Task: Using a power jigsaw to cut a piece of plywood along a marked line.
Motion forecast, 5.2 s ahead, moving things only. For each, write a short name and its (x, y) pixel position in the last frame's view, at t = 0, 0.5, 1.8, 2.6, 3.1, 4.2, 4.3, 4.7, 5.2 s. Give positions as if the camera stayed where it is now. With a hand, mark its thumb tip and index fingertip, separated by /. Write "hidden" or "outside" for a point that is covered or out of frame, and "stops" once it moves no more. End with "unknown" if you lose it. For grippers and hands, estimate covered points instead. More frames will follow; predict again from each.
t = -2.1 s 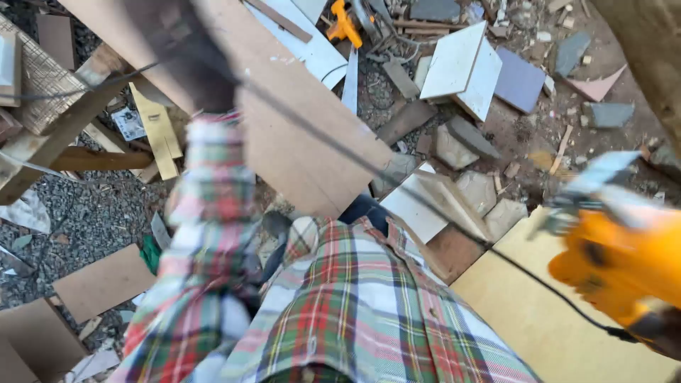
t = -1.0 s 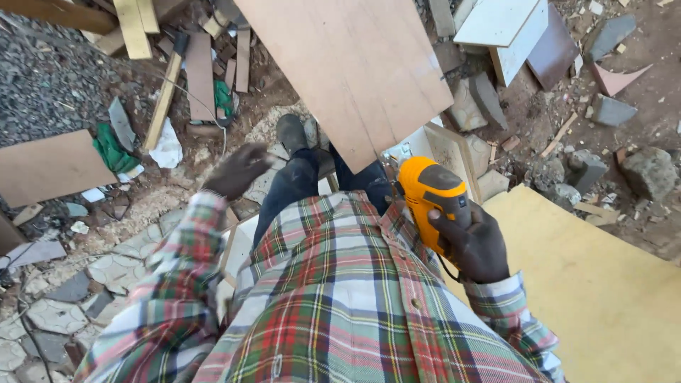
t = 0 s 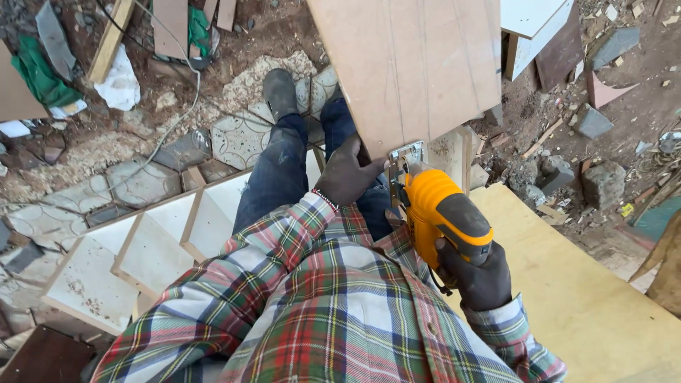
left hand: (388, 160)/(373, 141) (384, 158)/(374, 145) (407, 193)/(400, 207) (407, 190)/(401, 205) (407, 190)/(401, 205) (405, 186)/(395, 201) (393, 179)/(379, 194) (386, 158)/(369, 148) (387, 157)/(372, 149)
right hand: (440, 243)/(442, 241) (438, 237)/(444, 243) (475, 245)/(441, 227) (487, 233)/(440, 224) (479, 238)/(439, 227) (482, 236)/(441, 225) (476, 243)/(445, 224) (437, 230)/(444, 239) (434, 230)/(445, 250)

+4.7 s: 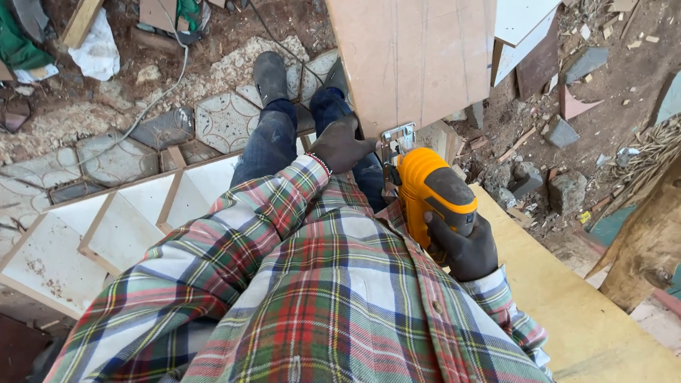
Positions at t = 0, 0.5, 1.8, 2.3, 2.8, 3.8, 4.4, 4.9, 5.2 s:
left hand: (378, 142)/(361, 132) (380, 141)/(364, 133) (406, 179)/(391, 191) (384, 170)/(363, 182) (377, 150)/(368, 146) (377, 139)/(367, 124) stops

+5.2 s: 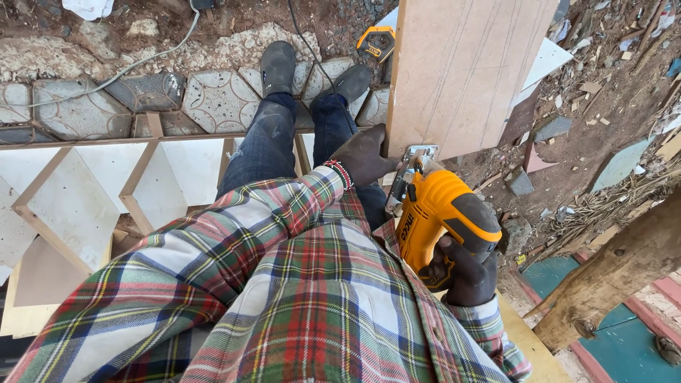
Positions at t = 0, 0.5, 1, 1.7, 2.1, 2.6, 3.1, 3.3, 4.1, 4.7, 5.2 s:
orange corded power jigsaw: (443, 215) (443, 210) (444, 207) (449, 204) (453, 202) (455, 196) (460, 196) (459, 200) (459, 190) (461, 186) (460, 183)
left hand: (400, 161)/(389, 143) (401, 161)/(389, 142) (402, 160)/(391, 145) (404, 162)/(395, 143) (406, 164)/(396, 144) (406, 161)/(395, 142) (407, 156)/(395, 143) (411, 140)/(400, 119) (410, 136)/(398, 113) stops
right hand: (446, 239)/(447, 245) (449, 235)/(450, 239) (449, 233)/(448, 237) (456, 226)/(454, 228) (459, 222)/(458, 222) (467, 217)/(466, 214) (463, 220)/(464, 221) (460, 223)/(463, 224) (466, 212)/(469, 218) (466, 208)/(471, 216) (468, 204)/(472, 210)

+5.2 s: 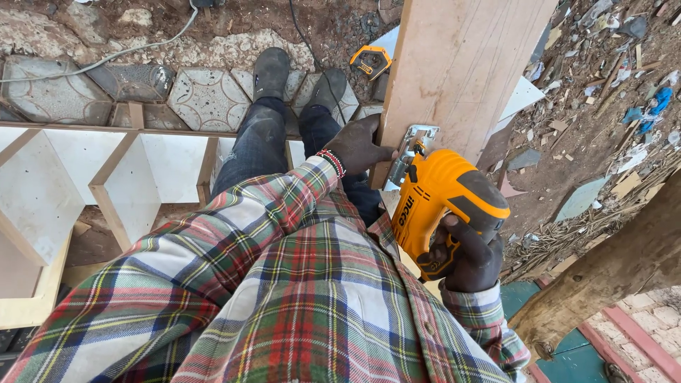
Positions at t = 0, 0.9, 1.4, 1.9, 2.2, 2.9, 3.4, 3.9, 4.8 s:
orange corded power jigsaw: (443, 199) (447, 191) (452, 186) (454, 181) (458, 178) (464, 169) (467, 166) (467, 156) (473, 148)
left hand: (398, 151)/(388, 126) (397, 151)/(390, 127) (401, 153)/(392, 132) (400, 152)/(391, 131) (398, 152)/(390, 131) (400, 153)/(389, 131) (398, 154)/(387, 134) (431, 67)/(410, 47) (435, 68)/(412, 47)
right hand: (448, 219)/(452, 225) (456, 209)/(457, 215) (463, 199)/(463, 207) (465, 195)/(463, 202) (466, 192)/(463, 200) (476, 181)/(470, 187) (478, 174)/(471, 183) (480, 168)/(472, 175) (489, 159)/(482, 151)

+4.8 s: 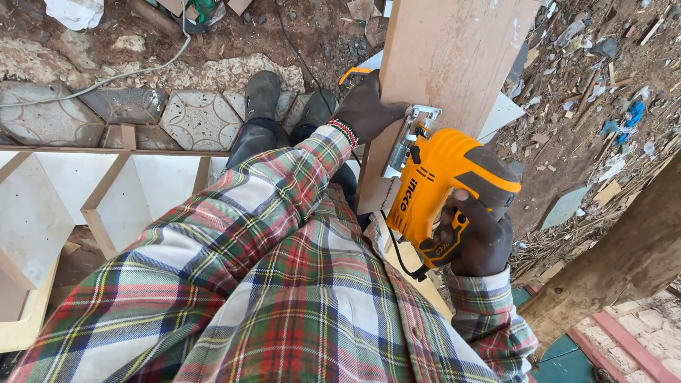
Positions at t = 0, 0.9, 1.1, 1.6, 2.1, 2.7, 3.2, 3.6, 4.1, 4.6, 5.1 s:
orange corded power jigsaw: (447, 183) (453, 175) (455, 174) (457, 168) (469, 163) (474, 160) (475, 157) (471, 146) (479, 128) (483, 124) (489, 116)
left hand: (413, 106)/(392, 84) (413, 105)/(393, 85) (413, 107)/(392, 87) (425, 123)/(382, 84) (469, 196)/(394, 95) (480, 185)/(429, 64) (425, 12)/outside outside (433, 19)/(410, 26) (418, 78)/(398, 69) (421, 73)/(398, 61)
right hand: (460, 194)/(455, 185) (466, 183)/(461, 184) (468, 178)/(460, 191) (468, 176)/(461, 190) (472, 168)/(463, 180) (479, 163)/(466, 172) (536, 151)/(482, 127) (541, 144)/(489, 122) (546, 128)/(495, 115) (553, 127)/(496, 116) (562, 117)/(500, 109)

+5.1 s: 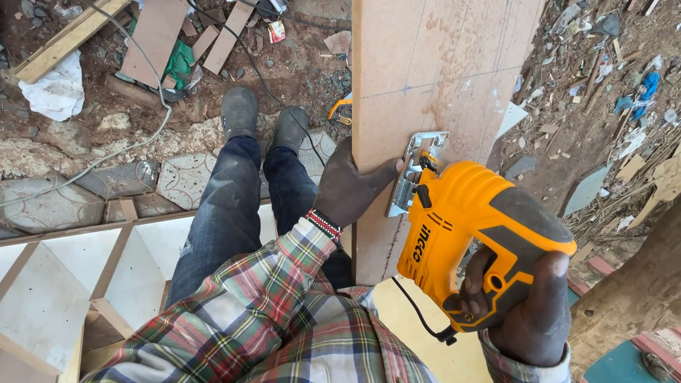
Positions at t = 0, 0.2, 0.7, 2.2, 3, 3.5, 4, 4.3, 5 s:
orange corded power jigsaw: (479, 232) (479, 229) (484, 221) (496, 204) (503, 193) (507, 185) (512, 173) (515, 168) (522, 157)
left hand: (401, 163)/(376, 139) (403, 153)/(369, 122) (404, 143)/(361, 110) (407, 130)/(360, 98) (407, 121)/(359, 81) (409, 118)/(360, 79) (410, 116)/(362, 81) (412, 116)/(364, 82) (413, 91)/(349, 37)
right hand: (561, 257)/(491, 211) (562, 254)/(490, 211) (571, 245)/(496, 198) (594, 217)/(510, 173) (609, 199)/(517, 158) (622, 187)/(521, 152) (632, 172)/(531, 134) (639, 163)/(534, 129) (654, 145)/(539, 118)

